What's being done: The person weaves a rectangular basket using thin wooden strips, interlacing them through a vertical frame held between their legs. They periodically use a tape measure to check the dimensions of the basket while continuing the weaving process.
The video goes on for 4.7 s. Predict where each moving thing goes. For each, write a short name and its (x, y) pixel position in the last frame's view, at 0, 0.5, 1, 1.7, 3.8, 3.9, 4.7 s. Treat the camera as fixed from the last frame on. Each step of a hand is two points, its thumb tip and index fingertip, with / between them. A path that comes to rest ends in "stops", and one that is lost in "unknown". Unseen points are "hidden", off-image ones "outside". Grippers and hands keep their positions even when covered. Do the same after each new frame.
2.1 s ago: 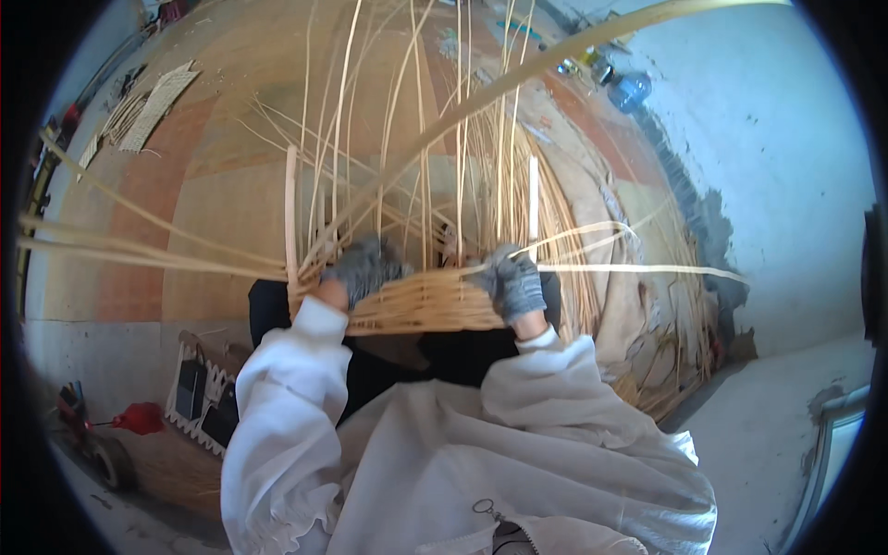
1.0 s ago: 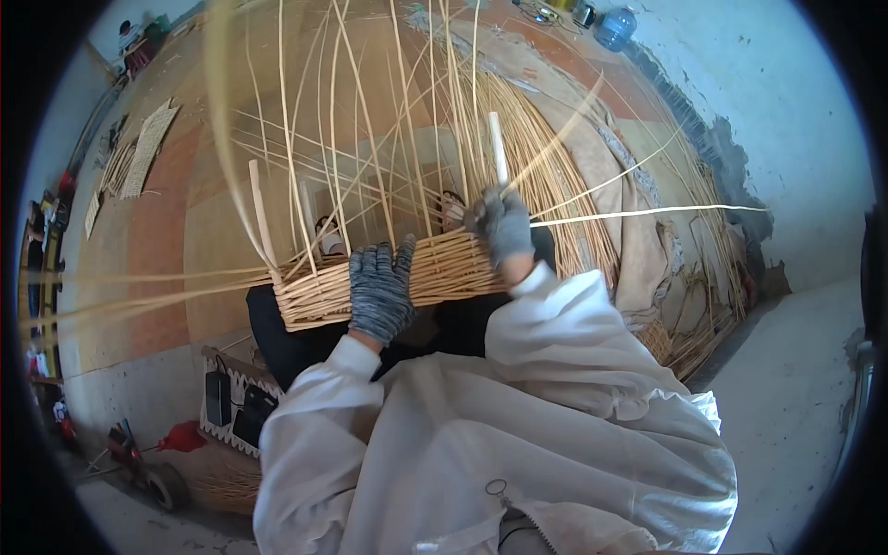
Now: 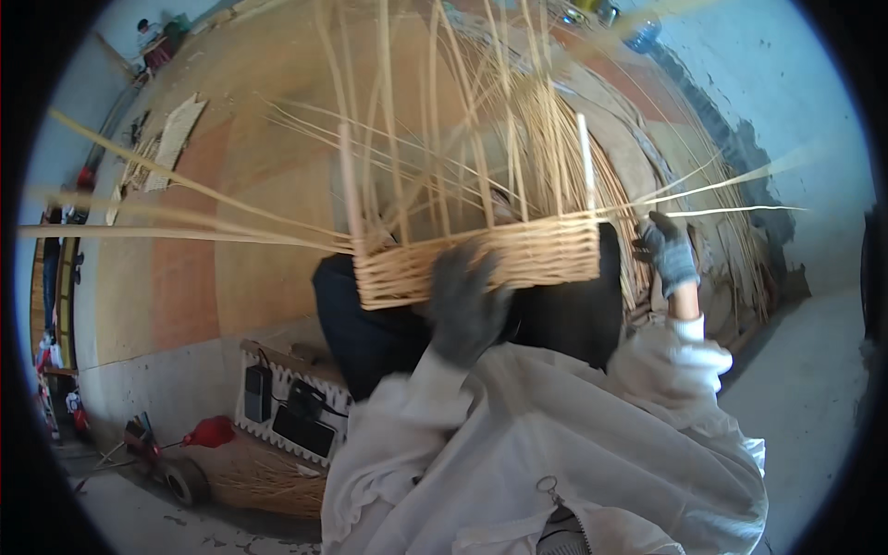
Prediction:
partly woven rectangular wicker basket: (479, 258) (451, 243) (452, 260) (464, 254) (471, 253) (468, 217) (528, 157)
left hand: (485, 265)/(471, 239) (381, 263)/(359, 259) (392, 257)/(373, 241) (414, 242)/(399, 223) (320, 226)/(321, 222) (316, 186)/(330, 185) (425, 67)/(439, 85)
right hand: (634, 214)/(626, 212) (351, 144)/(359, 144) (485, 202)/(479, 217) (501, 188)/(499, 174) (565, 179)/(578, 193) (570, 130)/(583, 143) (603, 113)/(610, 127)

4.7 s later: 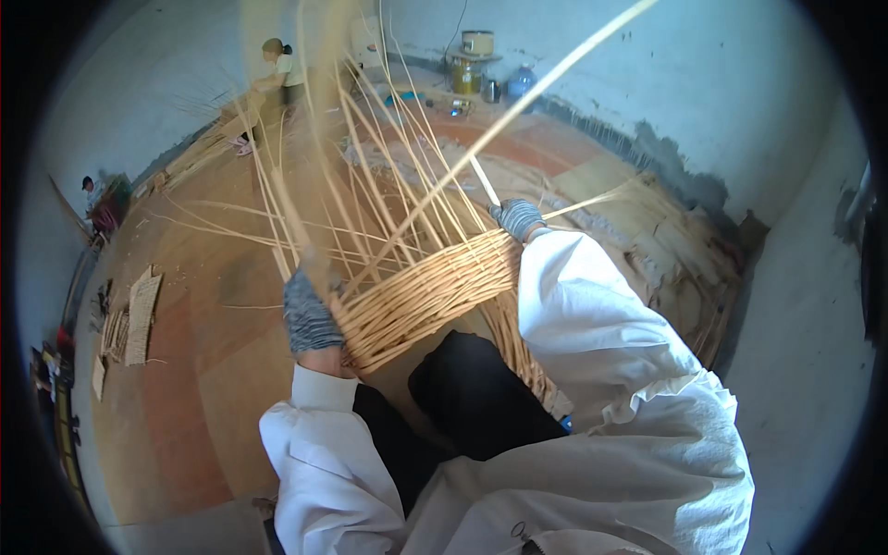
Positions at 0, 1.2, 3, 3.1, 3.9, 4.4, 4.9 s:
partly woven rectangular wicker basket: (430, 291) (438, 259) (409, 375) (394, 387) (390, 405) (403, 393) (414, 386)
left hand: (311, 262)/(326, 274) (298, 211)/(313, 210) (339, 393)/(323, 394) (335, 403)/(322, 402) (350, 400)/(346, 403) (373, 424)/(349, 411) (413, 377)/(386, 367)
right hand: (491, 211)/(504, 218) (500, 143)/(519, 167) (312, 416)/(313, 405) (347, 380)/(345, 385) (324, 310)/(323, 287) (424, 328)/(428, 328) (430, 320)/(418, 310)

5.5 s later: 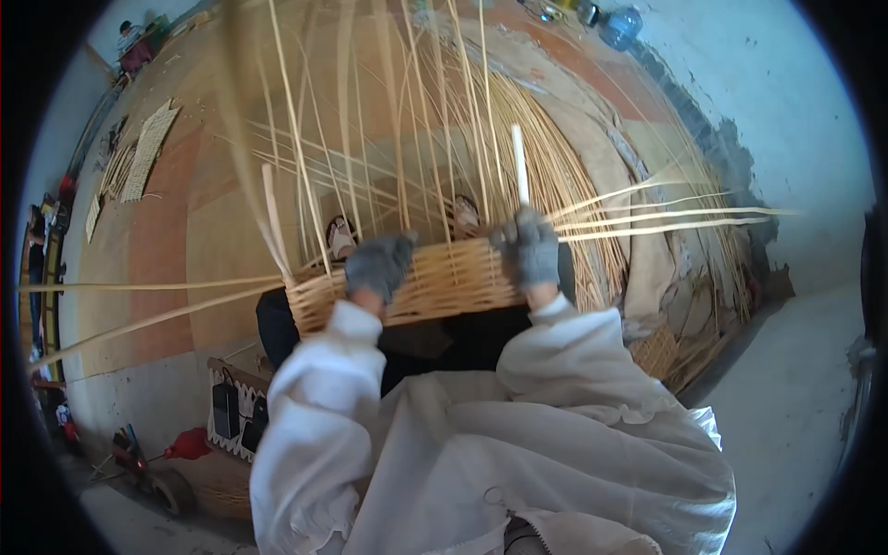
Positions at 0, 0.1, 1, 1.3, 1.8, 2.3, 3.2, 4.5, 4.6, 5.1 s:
partly woven rectangular wicker basket: (423, 282) (421, 278) (409, 283) (418, 282) (392, 287) (406, 286) (405, 282) (427, 275) (437, 273) (418, 287)
left hand: (413, 245)/(398, 250) (411, 233)/(398, 246) (496, 256)/(465, 220) (361, 306)/(338, 284) (298, 273)/(299, 249) (248, 279)/(238, 265) (351, 249)/(347, 247) (436, 215)/(414, 214) (436, 188)/(407, 192) (523, 268)/(495, 232)
right hand: (513, 205)/(509, 210) (512, 221)/(507, 225) (566, 180)/(566, 158) (539, 237)/(539, 218) (285, 272)/(276, 257) (440, 226)/(451, 238) (415, 208)/(412, 207) (516, 180)/(522, 159) (526, 211)/(524, 197) (550, 169)/(544, 152)

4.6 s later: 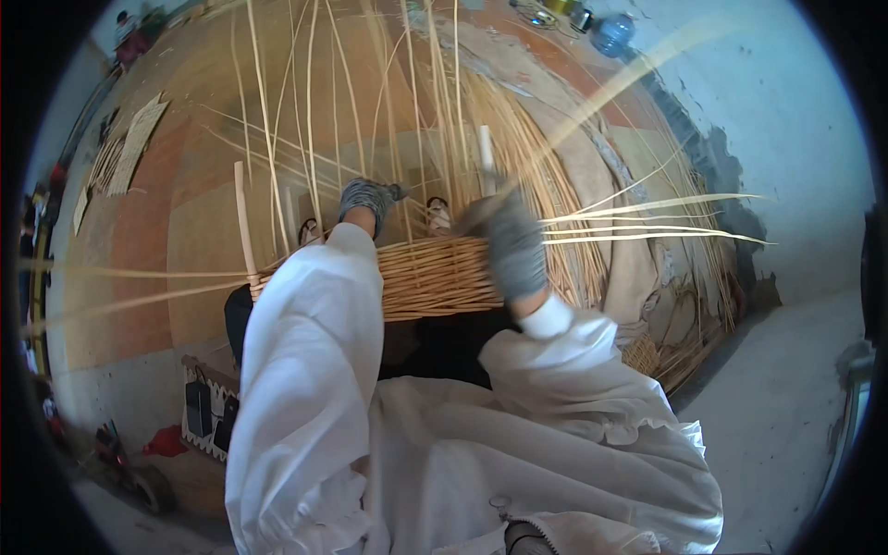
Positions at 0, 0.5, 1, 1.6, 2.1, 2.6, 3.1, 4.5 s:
partly woven rectangular wicker basket: (400, 277) (381, 291) (374, 286) (377, 290) (380, 285) (368, 293) (378, 279) (354, 274)
left hand: (403, 190)/(375, 195) (489, 275)/(462, 237) (501, 221)/(484, 222) (517, 247)/(519, 239) (445, 220)/(449, 194) (498, 284)/(484, 236) (512, 284)/(493, 241) (241, 288)/(247, 274)
right hand: (490, 216)/(489, 201) (522, 173)/(517, 156) (584, 209)/(572, 203) (479, 238)/(478, 229) (485, 226)/(496, 223) (497, 233)/(484, 220) (457, 179)/(458, 192) (538, 139)/(537, 128)

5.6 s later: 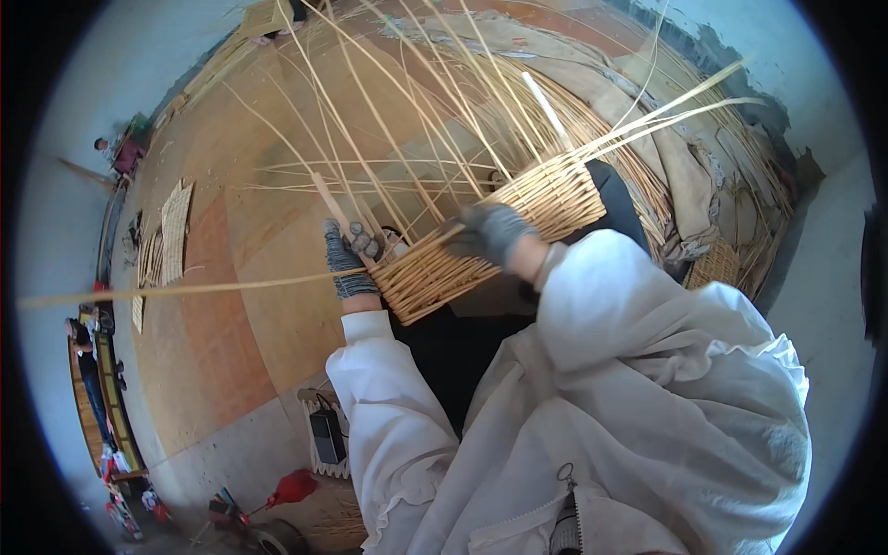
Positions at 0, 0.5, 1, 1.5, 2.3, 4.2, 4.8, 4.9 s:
partly woven rectangular wicker basket: (486, 236) (476, 242) (477, 242) (483, 232) (482, 238) (505, 223) (487, 239) (483, 239)
left hand: (325, 223)/(353, 221) (399, 266)/(388, 257) (398, 255)/(388, 258) (383, 206)/(378, 214) (466, 289)/(437, 223) (502, 206)/(491, 178) (515, 180)/(487, 179) (519, 176)/(486, 166)
right hand: (458, 207)/(450, 215) (473, 188)/(476, 187) (444, 162)/(445, 151) (464, 176)/(466, 172) (466, 181)/(468, 181) (562, 130)/(560, 118) (513, 96)/(505, 77) (491, 104)/(481, 83)

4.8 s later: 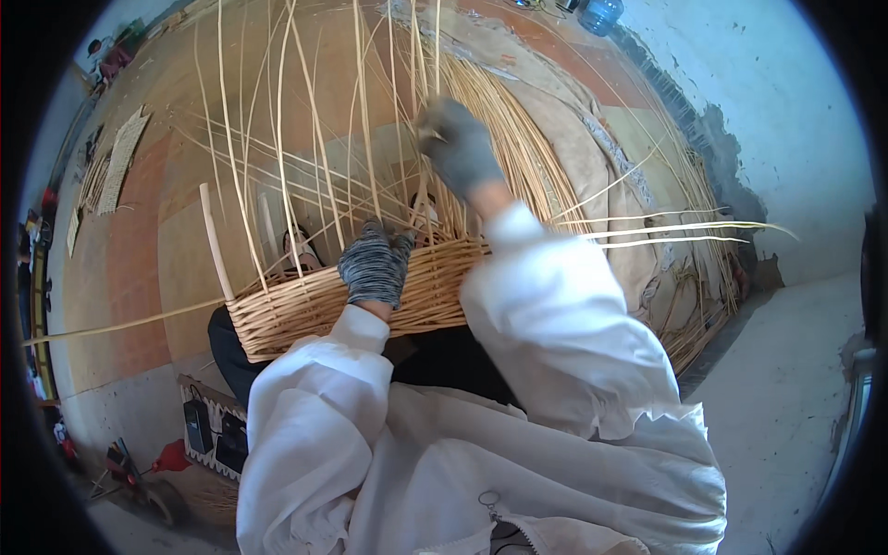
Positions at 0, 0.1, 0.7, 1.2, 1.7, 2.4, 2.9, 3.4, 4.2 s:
partly woven rectangular wicker basket: (361, 294) (352, 297) (370, 301) (356, 298) (331, 304) (331, 316) (342, 306) (350, 305) (357, 300)
left hand: (409, 236)/(381, 226) (413, 235)/(379, 214) (453, 240)/(427, 248) (444, 260)/(429, 239) (264, 302)/(249, 297) (269, 316)/(249, 295) (238, 325)/(223, 316) (296, 282)/(296, 280) (372, 264)/(340, 214)
right hand: (434, 140)/(431, 115) (416, 136)/(415, 108) (566, 203)/(561, 196) (546, 226)/(545, 226) (251, 217)/(250, 207) (377, 266)/(363, 254) (308, 264)/(298, 271) (323, 250)/(321, 249) (392, 190)/(392, 184)

